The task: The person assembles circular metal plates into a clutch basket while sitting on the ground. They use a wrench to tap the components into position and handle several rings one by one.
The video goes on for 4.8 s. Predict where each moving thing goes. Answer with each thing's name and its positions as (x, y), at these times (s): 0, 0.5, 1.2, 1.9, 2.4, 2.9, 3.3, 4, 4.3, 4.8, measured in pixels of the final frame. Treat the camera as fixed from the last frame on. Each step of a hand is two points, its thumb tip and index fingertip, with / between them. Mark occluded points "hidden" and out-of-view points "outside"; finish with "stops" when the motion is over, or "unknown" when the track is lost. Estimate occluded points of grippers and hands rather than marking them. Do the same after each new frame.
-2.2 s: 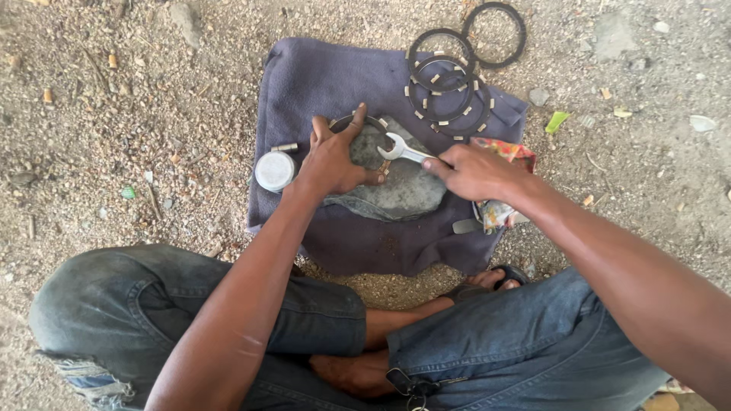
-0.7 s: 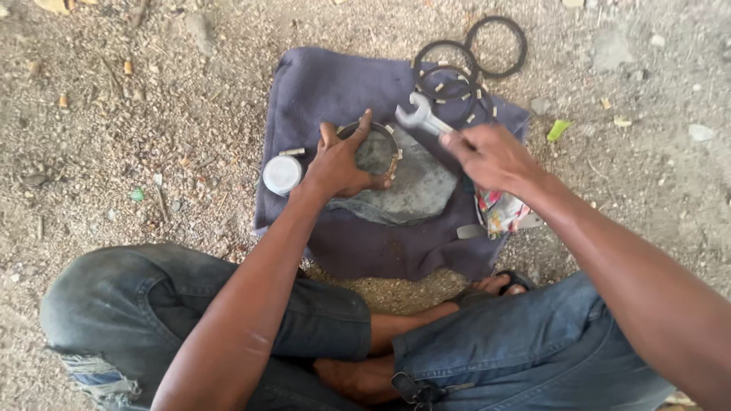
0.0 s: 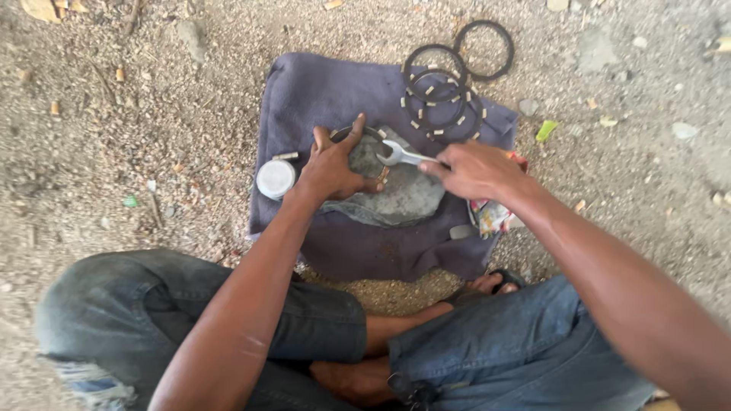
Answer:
silver open-end wrench: (418, 160) (417, 164) (430, 136) (418, 165) (428, 159) (432, 132) (418, 175) (440, 132) (430, 143) (436, 140)
right hand: (424, 168)/(444, 181) (415, 173)/(441, 197) (430, 156)/(452, 180) (415, 173)/(444, 197) (427, 172)/(454, 183) (431, 147)/(453, 173) (416, 183)/(444, 201) (442, 147)/(458, 180) (430, 158)/(444, 178) (433, 150)/(451, 177)

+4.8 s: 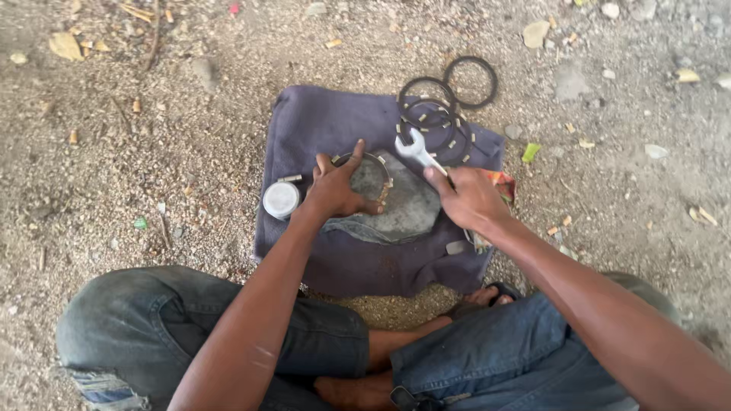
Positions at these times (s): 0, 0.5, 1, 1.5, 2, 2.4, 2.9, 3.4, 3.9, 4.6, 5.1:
silver open-end wrench: (429, 162) (422, 174) (414, 197) (424, 180) (425, 190) (425, 195) (425, 189) (431, 171) (417, 205) (409, 210) (418, 192)
left hand: (379, 216)/(360, 141) (381, 216)/(360, 141) (384, 213)/(357, 138) (386, 213)/(360, 138) (394, 196)/(337, 140) (384, 210)/(352, 146) (385, 209)/(343, 156) (379, 214)/(342, 156) stops
right hand: (427, 171)/(444, 196) (421, 186)/(442, 208) (419, 208)/(448, 227) (421, 191)/(440, 209) (430, 211)/(438, 204) (429, 211)/(437, 202) (432, 208)/(433, 197) (435, 201)/(433, 188) (429, 221)/(435, 224) (419, 225)/(427, 236) (425, 211)/(432, 220)

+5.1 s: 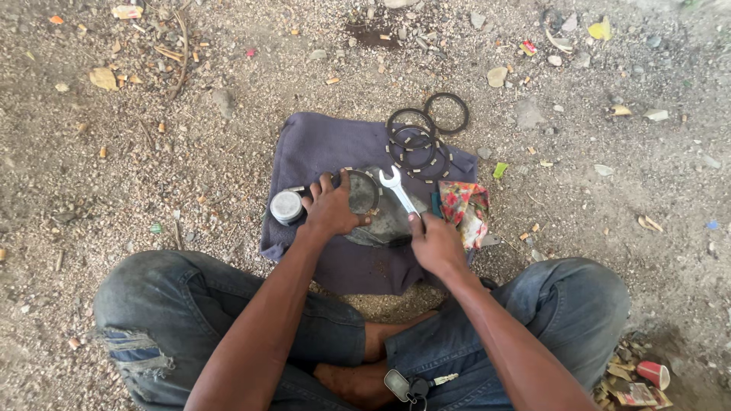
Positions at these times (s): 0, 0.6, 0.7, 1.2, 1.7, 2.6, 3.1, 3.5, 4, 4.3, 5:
silver open-end wrench: (405, 201) (395, 217) (399, 204) (393, 216) (401, 195) (402, 195) (392, 214) (399, 199) (394, 215) (395, 206) (409, 189)
right hand: (412, 216)/(417, 226) (402, 230)/(407, 238) (407, 221)/(415, 234) (398, 231)/(409, 237) (409, 216)/(416, 229) (409, 216)/(416, 227) (401, 226)/(407, 237) (407, 217)/(417, 233) (400, 224)/(412, 239) (407, 222)/(416, 235) (416, 211)/(424, 227)

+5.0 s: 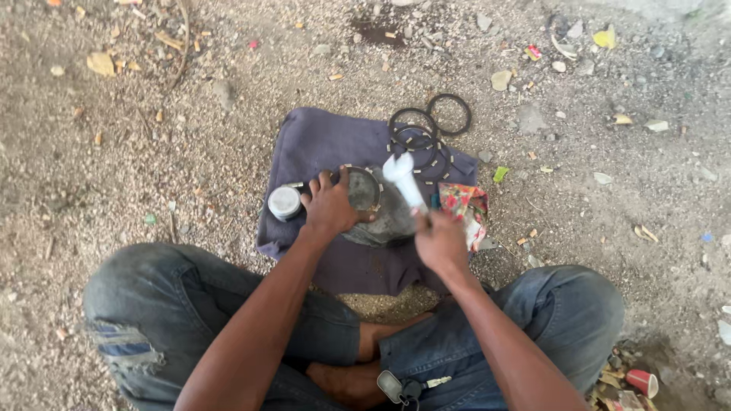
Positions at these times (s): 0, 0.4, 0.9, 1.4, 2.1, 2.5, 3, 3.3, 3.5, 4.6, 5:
silver open-end wrench: (410, 191) (435, 182) (395, 221) (415, 194) (421, 192) (411, 203) (410, 199) (417, 196) (413, 205) (401, 221) (396, 218)
right hand: (416, 213)/(424, 229) (429, 211)/(431, 216) (400, 237)/(401, 244) (421, 224)/(422, 228) (420, 220)/(419, 227) (411, 230)/(415, 231) (414, 229)/(416, 231) (422, 227)/(420, 233) (414, 231)/(414, 231) (407, 236)/(410, 239) (405, 237)/(410, 244)

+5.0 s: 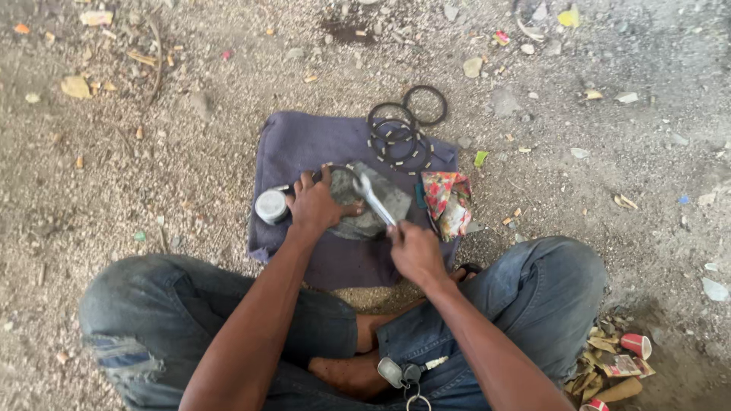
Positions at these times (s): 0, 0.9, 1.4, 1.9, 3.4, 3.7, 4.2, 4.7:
silver open-end wrench: (379, 208) (391, 202) (389, 194) (384, 203) (389, 203) (382, 208) (386, 193) (389, 191)

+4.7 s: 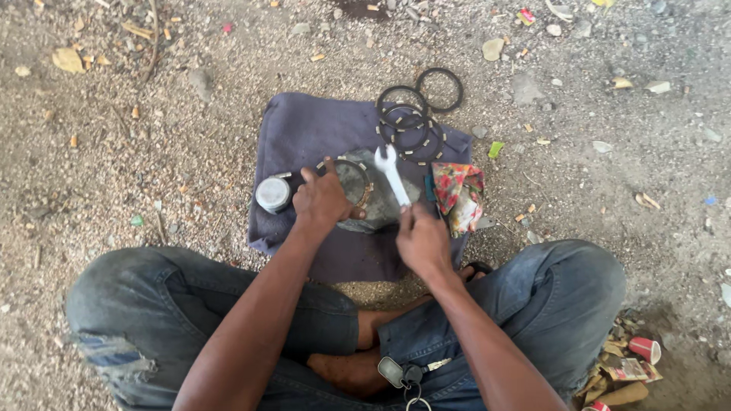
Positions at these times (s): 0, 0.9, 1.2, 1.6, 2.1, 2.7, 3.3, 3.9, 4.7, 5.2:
silver open-end wrench: (397, 186) (390, 194) (398, 183) (388, 204) (391, 186) (389, 201) (391, 202) (384, 201) (386, 193) (391, 180)
right hand: (406, 211)/(407, 217) (397, 214)/(401, 222) (404, 211)/(405, 220) (391, 218)/(395, 228) (398, 208)/(403, 221) (394, 217)/(401, 227) (392, 215)/(401, 227) (389, 214)/(399, 226) (391, 216)/(398, 225) (398, 205)/(403, 221)

